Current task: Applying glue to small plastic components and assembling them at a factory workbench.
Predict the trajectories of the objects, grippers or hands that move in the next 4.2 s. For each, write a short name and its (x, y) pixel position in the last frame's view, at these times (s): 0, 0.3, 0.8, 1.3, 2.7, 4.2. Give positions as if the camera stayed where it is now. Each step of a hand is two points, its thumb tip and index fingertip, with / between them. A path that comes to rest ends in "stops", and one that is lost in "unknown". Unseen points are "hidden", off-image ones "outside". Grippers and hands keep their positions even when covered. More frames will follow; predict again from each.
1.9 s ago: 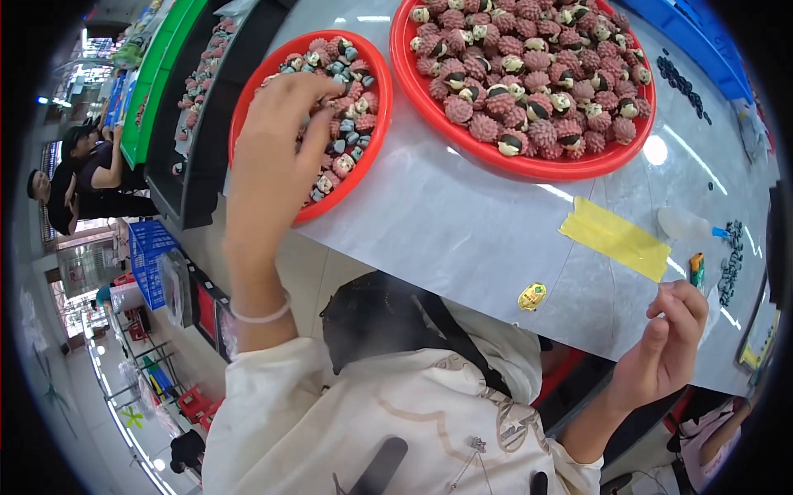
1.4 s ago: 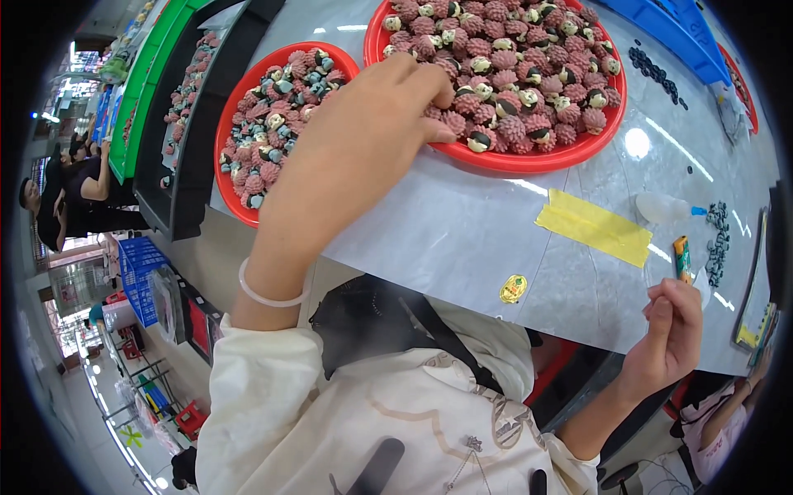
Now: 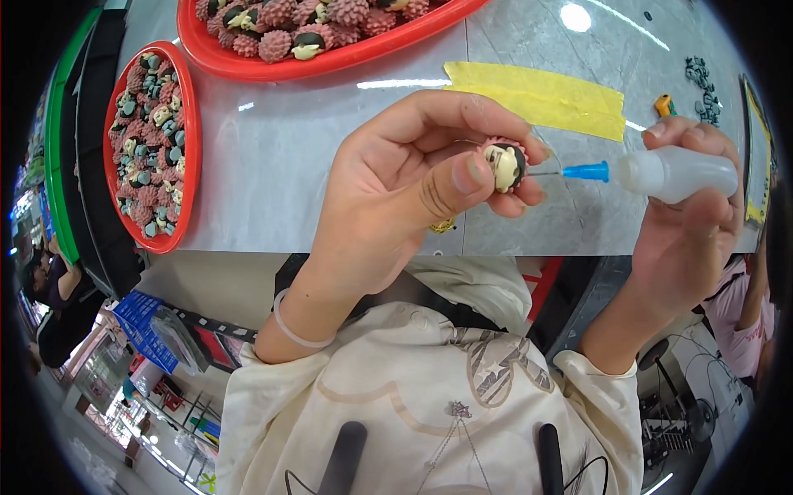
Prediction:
glue bottle with blue needle tip: (672, 174) (677, 204) (716, 192) (616, 51) (623, 52) (623, 52)
pink-haired figurine head: (503, 165) (503, 164) (502, 160) (494, 173) (517, 175) hidden
left hand: (489, 167)/(506, 113) (486, 163)/(505, 111) (487, 160)/(507, 118) (480, 180)/(484, 140) (512, 177)/(506, 123) (167, 57)/(168, 34)
right hand: (712, 212)/(674, 126) (707, 289)/(704, 164) (723, 188)/(715, 116) (643, 88)/(656, 53) (607, 218)/(613, 159) (678, 210)/(672, 169)

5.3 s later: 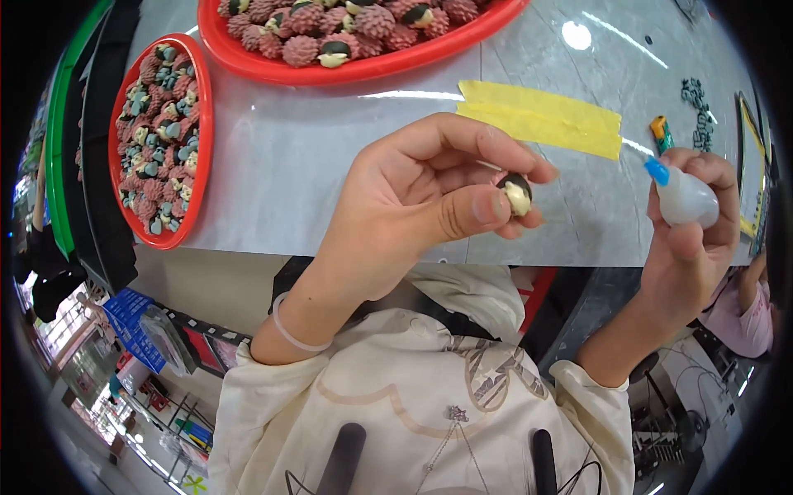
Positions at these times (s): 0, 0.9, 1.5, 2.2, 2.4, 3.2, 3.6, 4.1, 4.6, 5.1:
glue bottle with blue needle tip: (684, 198) (657, 245) (670, 107) (622, 90) stops
pink-haired figurine head: (512, 194) (511, 196) (517, 194) (516, 203) (514, 209) (523, 200) (526, 201) (523, 197) hidden hidden
blue-grey figurine body: hidden hidden hidden hidden hidden (574, 213) (561, 210) (547, 206) (165, 130) hidden
left hand: (509, 196)/(512, 153) (496, 172)/(514, 160) (508, 182)/(516, 165) (508, 200)/(510, 169) (506, 203)/(510, 173) (517, 197)/(518, 153) (523, 198)/(517, 144) (524, 225)/(504, 173) (193, 128)/(172, 95) (232, 4)/outside
right hand: (684, 237)/(679, 160) (690, 315)/(703, 206) (657, 133)/(680, 103) (701, 145)/(702, 129) (704, 144)/(707, 131) (589, 237)/(592, 183) (558, 249)/(593, 198) (541, 214)/(573, 201) (645, 248)/(649, 203) (665, 201)/(665, 184)

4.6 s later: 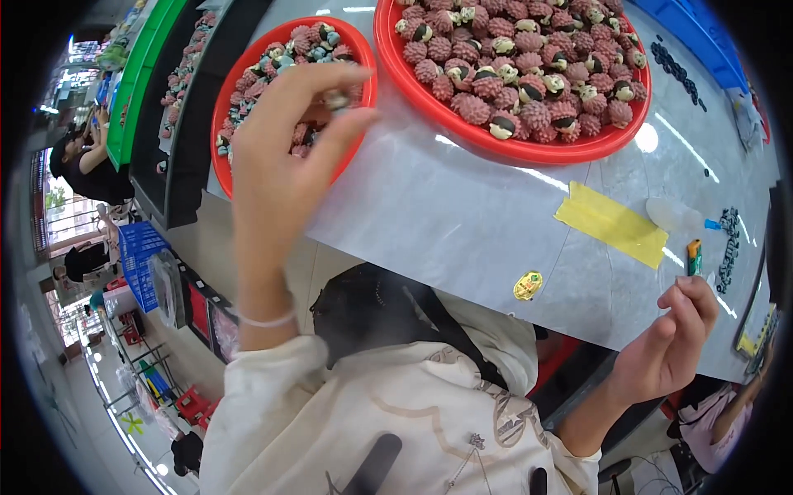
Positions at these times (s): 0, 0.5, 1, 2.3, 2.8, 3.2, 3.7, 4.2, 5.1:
glue bottle with blue needle tip: (675, 217) (675, 217) (669, 218) (679, 298) (706, 242) (685, 224) stops
pink-haired figurine head: hidden hidden (553, 213) (587, 254) (589, 256) (579, 257) (580, 261) (592, 263) (588, 258)
blue-grey figurine body: hidden hidden hidden hidden hidden hidden (720, 249) (616, 281) (601, 267)
left hand: (367, 118)/(357, 79) (427, 29)/(428, 13) (572, 219)/(581, 197) (586, 249)/(591, 226) (589, 254)/(591, 231) (581, 258)/(576, 233) (577, 260)/(579, 236) (596, 267)/(591, 228) (581, 280)/(581, 235)
right hand: (662, 327)/(672, 297) (683, 300)/(687, 286) (676, 226)/(690, 194) (682, 357)/(705, 288) (701, 261)/(720, 239) (704, 246)/(718, 221) (725, 261)/(728, 241) (613, 298)/(644, 272) (599, 278)/(614, 273)

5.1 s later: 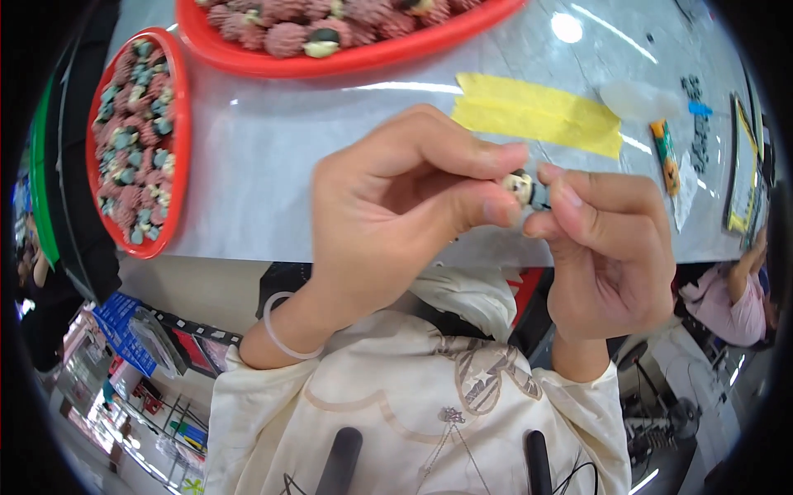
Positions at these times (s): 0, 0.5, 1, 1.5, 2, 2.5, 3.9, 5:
glue bottle with blue needle tip: (642, 101) (642, 101) (642, 101) (642, 101) (642, 101) (642, 101) (650, 120) (670, 209)
small round red tray: (140, 142) (140, 142) (140, 142) (120, 210) hidden hidden (140, 139) (140, 139)
pile of assembled figurines: (136, 141) (136, 141) (136, 141) (126, 202) hidden (38, 261) hidden hidden
blue-grey figurine body: (540, 194) (130, 116) hidden hidden hidden hidden hidden hidden
pink-haired figurine head: hidden hidden hidden hidden hidden hidden outside (507, 183)
left hand: (513, 222)/(497, 157) (146, 120)/(127, 82) (116, 240)/(121, 244) (95, 293)/(99, 287) unknown
right hand: (542, 209)/(562, 201) (599, 241)/(603, 191) (647, 193)/(646, 173) (632, 174)/(628, 154) (630, 169)/(627, 152) (633, 172)/(628, 156) (676, 147)/(680, 120) (695, 249)/(683, 158)

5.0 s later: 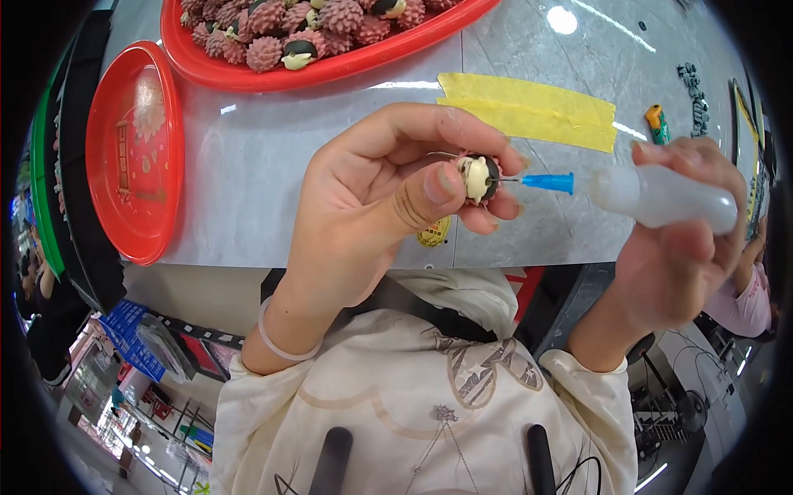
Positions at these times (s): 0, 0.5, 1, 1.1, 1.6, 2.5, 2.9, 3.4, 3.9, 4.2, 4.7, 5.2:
glue bottle with blue needle tip: (662, 198) (707, 234) (606, 80) (606, 80) (606, 80) (606, 80) (606, 80) (606, 80) (606, 80) (606, 80) (643, 126) (681, 210)
pink-haired figurine head: (477, 178) (478, 184) (424, 199) (437, 202) (448, 200) (499, 189) (499, 210) (503, 210) (122, 143) (133, 103) stops
blue-grey figurine body: hidden hidden hidden hidden (708, 121) (536, 199) (527, 208) (525, 216) (131, 136) (141, 93) stops
pink-haired figurine head: hidden hidden hidden hidden hidden hidden hidden hidden hidden (255, 17) (433, 141) (494, 175)
left hand: (459, 176)/(485, 133) (465, 181)/(482, 141) (455, 193)/(466, 156) (474, 197)/(479, 156) (475, 196)/(476, 157) (495, 211)/(482, 141) (497, 241)/(477, 185) (501, 239)/(488, 179) (101, 140)/(107, 92) (251, 22)/outside (438, 172)/(435, 92) (473, 173)/(495, 130)
right hand: (692, 242)/(676, 142) (703, 290)/(713, 195) (657, 108)/(666, 78) (701, 105)/(705, 85) (714, 134)/(712, 107) (530, 236)/(574, 196) (520, 222)/(555, 204) (513, 230)/(552, 223) (685, 320)/(683, 231) (688, 199)/(690, 161) (625, 145)/(624, 89) (696, 254)/(680, 152)

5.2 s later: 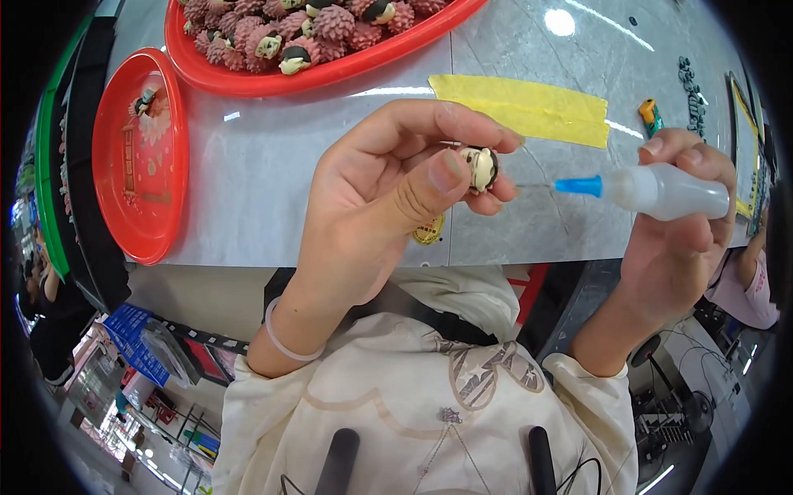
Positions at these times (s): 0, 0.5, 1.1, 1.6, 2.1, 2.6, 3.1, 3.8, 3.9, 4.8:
glue bottle with blue needle tip: (667, 192) (645, 219) (637, 78) (620, 56) (620, 56) (620, 56) (620, 56) (620, 56) (620, 56) (606, 60)
pink-haired figurine head: (478, 168) (473, 171) (483, 168) (500, 175) (494, 183) (498, 189) (506, 196) (473, 194) (417, 204) (76, 140)
blue-grey figurine body: hidden hidden hidden (685, 73) (697, 149) (607, 184) (555, 208) (501, 213) (472, 226) hidden
left hand: (455, 165)/(480, 127) (452, 165)/(481, 130) (451, 173)/(472, 140) (470, 182)/(475, 154) (466, 182)/(478, 153) (488, 191)/(490, 140) (503, 207)/(490, 145) (526, 258)/(488, 160) (467, 259)/(416, 142) (325, 18)/outside
right hand: (689, 239)/(670, 140) (660, 286)/(684, 185) (634, 106)/(660, 72) (687, 85)/(689, 69) (707, 173)/(705, 136) (629, 204)/(610, 153) (554, 233)/(594, 188) (507, 253)/(543, 211) (522, 286)/(557, 231) (610, 87)/(614, 48)

